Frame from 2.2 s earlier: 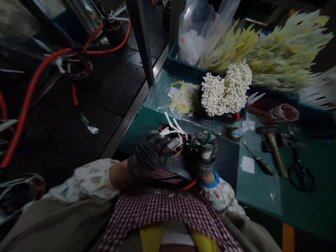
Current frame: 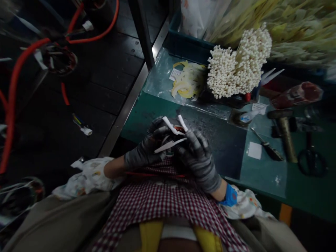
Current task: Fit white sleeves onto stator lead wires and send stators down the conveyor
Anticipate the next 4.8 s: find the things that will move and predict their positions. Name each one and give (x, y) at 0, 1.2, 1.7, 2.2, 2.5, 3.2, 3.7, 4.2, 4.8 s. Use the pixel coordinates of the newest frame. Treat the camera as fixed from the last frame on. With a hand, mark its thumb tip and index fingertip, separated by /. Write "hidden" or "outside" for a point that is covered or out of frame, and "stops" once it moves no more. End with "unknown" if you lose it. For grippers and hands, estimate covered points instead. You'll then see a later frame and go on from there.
stator with white sleeves and orange cable: (171, 140) (186, 144) (185, 135) (178, 124) (176, 124) (176, 126) (178, 125) (174, 126) (175, 126)
curved green circuit board: hidden hidden (173, 140) (179, 131) (178, 132) (181, 133) (183, 133) hidden hidden
white cable tie: hidden hidden hidden hidden hidden (225, 132) (185, 147) (181, 129) (180, 136)
left hand: (170, 155)/(174, 130) (184, 150)/(184, 127) (184, 144)/(184, 116) (174, 131)/(184, 130) (174, 137)/(180, 130) (173, 138)/(179, 130) (178, 140)/(177, 136) (180, 140)/(181, 135) (180, 140)/(181, 135)
right hand: (180, 150)/(172, 143) (188, 149)/(197, 122) (185, 143)/(182, 132) (195, 123)/(191, 116) (237, 100)/(242, 99) (257, 118)/(257, 120) (191, 162)/(184, 161) (179, 126)/(176, 127) (182, 138)/(180, 136)

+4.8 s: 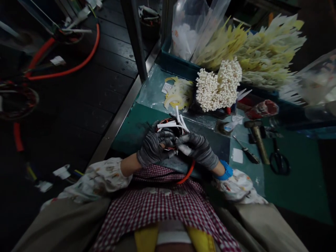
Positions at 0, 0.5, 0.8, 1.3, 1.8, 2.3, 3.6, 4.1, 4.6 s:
stator with white sleeves and orange cable: (170, 137) (171, 136) (172, 135) (171, 135) (172, 133) stops
curved green circuit board: hidden hidden hidden (175, 143) (178, 138) stops
white cable tie: (175, 146) (179, 140) (180, 137) (185, 141) (187, 136) (189, 127) stops
white cable tie: hidden hidden hidden hidden hidden (189, 141) (183, 155) (180, 157) (172, 148)
left hand: (175, 149)/(175, 145) (175, 147)/(176, 142) (166, 146)/(170, 147) (156, 140)/(163, 142) (166, 142)/(165, 141) (164, 140)/(169, 141) (168, 144)/(170, 139) stops

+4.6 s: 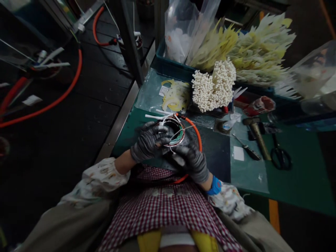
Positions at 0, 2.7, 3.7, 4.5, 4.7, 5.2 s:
stator with white sleeves and orange cable: (172, 133) (172, 142) (177, 151) (192, 141) (192, 139) (193, 137)
curved green circuit board: (178, 138) (180, 147) (182, 156) (193, 147) (193, 145) (194, 145)
white cable tie: (187, 128) (195, 150) (195, 157) (203, 149) (204, 148) (208, 143)
white cable tie: (172, 150) (173, 165) (180, 174) (196, 165) (197, 164) (200, 161)
small white glue bottle: (228, 125) (184, 159) (190, 164) (209, 149) (207, 147) (227, 145)
left hand: (167, 146)/(169, 141) (166, 136)/(168, 125) (175, 161)/(181, 141) (207, 131)/(198, 129) (208, 129)/(197, 127) (210, 127)/(196, 123)
right hand: (174, 152)/(174, 145) (179, 164)/(179, 152) (185, 164)/(180, 159) (200, 149)/(201, 145) (198, 148)/(200, 143) (220, 145)/(218, 140)

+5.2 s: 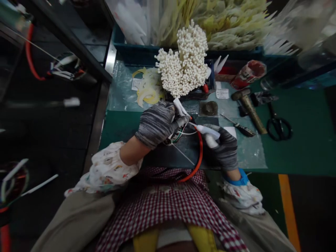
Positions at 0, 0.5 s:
white cable tie: (189, 133) (182, 148)
white cable tie: (183, 154) (155, 162)
left hand: (187, 115)/(175, 114) (169, 130)/(163, 112)

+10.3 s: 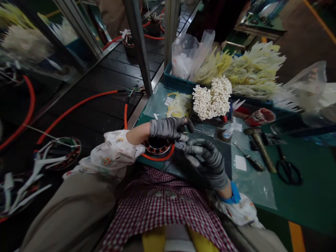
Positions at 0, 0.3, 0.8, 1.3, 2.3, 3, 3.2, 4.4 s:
stator with white sleeves and orange cable: (159, 145) (160, 142) (158, 139) (157, 141) (159, 143) (160, 139) (159, 137) (167, 149)
curved green circuit board: (188, 143) (193, 145) (193, 140) (178, 134) (185, 133) (153, 145) hidden hidden
curved yellow insulation piece: hidden hidden hidden (167, 109) (165, 144) hidden hidden hidden
left hand: (187, 140)/(191, 134) (188, 153)/(186, 136) (178, 144)/(183, 136) (167, 113)/(163, 111) (157, 150)/(162, 141) unknown
right hand: (189, 154)/(186, 150) (188, 147)/(191, 144) (193, 140)/(195, 142) (174, 136)/(172, 135) (192, 128)/(179, 131) (151, 151)/(149, 145) (151, 152)/(149, 146) (166, 159)/(173, 137)

